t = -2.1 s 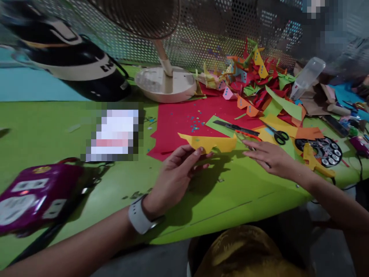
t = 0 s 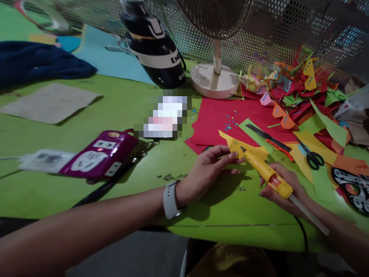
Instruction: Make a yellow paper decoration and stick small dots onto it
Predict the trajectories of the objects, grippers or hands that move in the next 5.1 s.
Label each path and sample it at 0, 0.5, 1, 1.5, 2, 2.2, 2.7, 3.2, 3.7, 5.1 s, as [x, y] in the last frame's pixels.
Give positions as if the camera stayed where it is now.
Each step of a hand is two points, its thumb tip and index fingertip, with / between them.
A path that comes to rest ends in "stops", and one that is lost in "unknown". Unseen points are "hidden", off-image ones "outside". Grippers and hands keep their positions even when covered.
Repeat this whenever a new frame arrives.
yellow hot glue gun: [268, 173] [264, 174] [263, 173] [263, 173] [263, 173] [263, 174] [263, 173] [263, 173] [264, 173] [348, 192]
right hand: [253, 195]/[263, 179] [251, 192]/[261, 180] [252, 190]/[262, 181] [252, 188]/[261, 179] [253, 188]/[262, 180] [253, 187]/[262, 179] [253, 185]/[264, 179] [252, 186]/[263, 180] [254, 185]/[264, 180] [339, 198]/[347, 193]

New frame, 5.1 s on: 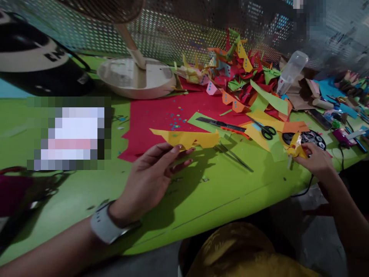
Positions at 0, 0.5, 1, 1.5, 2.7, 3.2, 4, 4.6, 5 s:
yellow folded paper decoration: [187, 139] [190, 139] [194, 143] [194, 144] [196, 148] stops
metal tweezers: [235, 158] [235, 158] [247, 137] [253, 132] [196, 113] [197, 113] [197, 114] [197, 117] [197, 117]
left hand: [184, 147]/[175, 148] [182, 148]/[175, 148] [185, 151]/[182, 152] [184, 152]/[183, 153] [187, 154]/[188, 157] stops
right hand: [293, 155]/[298, 148] [247, 168]/[247, 154] [264, 140]/[255, 134] [244, 134]/[246, 136] [184, 114]/[190, 115] [184, 113]/[193, 115] [185, 113]/[194, 114] [184, 119]/[191, 119] [186, 118]/[193, 118]

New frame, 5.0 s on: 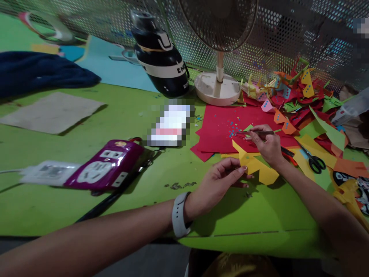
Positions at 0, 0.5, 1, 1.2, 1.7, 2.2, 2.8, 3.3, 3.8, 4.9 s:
yellow folded paper decoration: [256, 165] [256, 165] [255, 165] [255, 165] [256, 165] [255, 165] [258, 170] stops
left hand: [248, 169]/[244, 168] [249, 169]/[245, 168] [248, 169]/[243, 168] [248, 169]/[244, 168] [248, 169]/[244, 169] [249, 169]/[243, 168] [252, 174]/[248, 174] stops
right hand: [249, 132]/[251, 133] [249, 132]/[251, 132] [248, 135]/[247, 135] [248, 135]/[248, 135] [248, 135]/[248, 135] [249, 134]/[249, 134] [252, 131]/[253, 133] [251, 133]/[253, 133] [249, 136]/[251, 137] [247, 141]/[248, 138]

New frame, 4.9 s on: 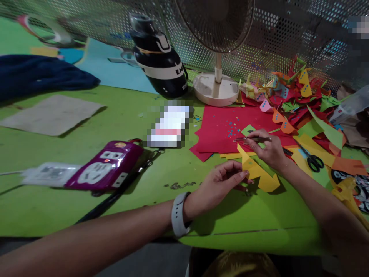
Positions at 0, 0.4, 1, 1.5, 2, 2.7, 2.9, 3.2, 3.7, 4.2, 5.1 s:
yellow folded paper decoration: [258, 171] [258, 170] [256, 164] [267, 166] [290, 170] stops
metal tweezers: [255, 138] [255, 138] [277, 125] [309, 171] [327, 177] [329, 182] stops
left hand: [252, 173]/[247, 174] [252, 174]/[247, 174] [249, 167]/[241, 166] [264, 172]/[253, 168] [288, 175]/[276, 172] [287, 177]/[275, 173] stops
right hand: [245, 140]/[246, 138] [247, 138]/[247, 138] [267, 125]/[268, 126] [300, 169]/[298, 169] [319, 176]/[314, 175] [315, 178]/[314, 178] [317, 177]/[316, 177] [317, 179]/[313, 179] [317, 178]/[317, 179] stops

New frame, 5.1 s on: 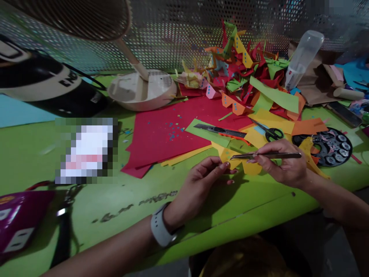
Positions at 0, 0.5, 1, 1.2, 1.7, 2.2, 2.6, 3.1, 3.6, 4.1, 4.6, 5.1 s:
metal tweezers: [266, 156] [266, 156] [264, 160] [268, 155] [266, 164] [266, 166] [265, 166] [265, 167] [268, 165] [258, 144] [251, 140] [247, 139]
right hand: [256, 156]/[256, 156] [255, 156]/[256, 156] [255, 162]/[255, 160] [258, 157]/[259, 155] [256, 165]/[255, 165] [255, 167]/[255, 170] [255, 167]/[254, 169] [255, 168]/[255, 171] [257, 165]/[257, 166] [256, 153]/[248, 143] [240, 157]/[234, 149] [238, 157]/[231, 150]

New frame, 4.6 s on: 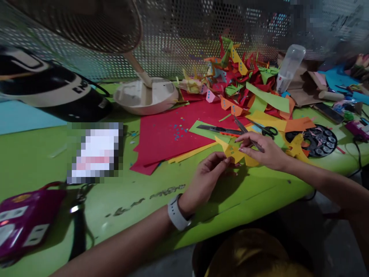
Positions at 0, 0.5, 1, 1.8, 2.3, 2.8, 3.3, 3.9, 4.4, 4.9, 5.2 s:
yellow folded paper decoration: [238, 152] [236, 154] [238, 157] [235, 161] [236, 165] [240, 151] [223, 153] [198, 146] [199, 148] [193, 149] [192, 147]
metal tweezers: [249, 135] [245, 134] [244, 136] [246, 139] [250, 143] [257, 136] [255, 146] [234, 165] stops
left hand: [234, 160]/[229, 159] [232, 157]/[229, 160] [235, 159]/[230, 163] [232, 160]/[229, 167] [232, 158]/[225, 167] [236, 161]/[229, 162] [215, 157]/[212, 162] [193, 150]/[181, 152] [197, 153]/[185, 153] [194, 153]/[181, 153] [190, 152]/[177, 152]
right hand: [241, 150]/[235, 143] [239, 150]/[233, 145] [235, 154]/[230, 143] [237, 157]/[231, 146] [238, 161]/[232, 150] [243, 154]/[240, 143] [251, 146]/[240, 134] [256, 167]/[240, 167] unknown

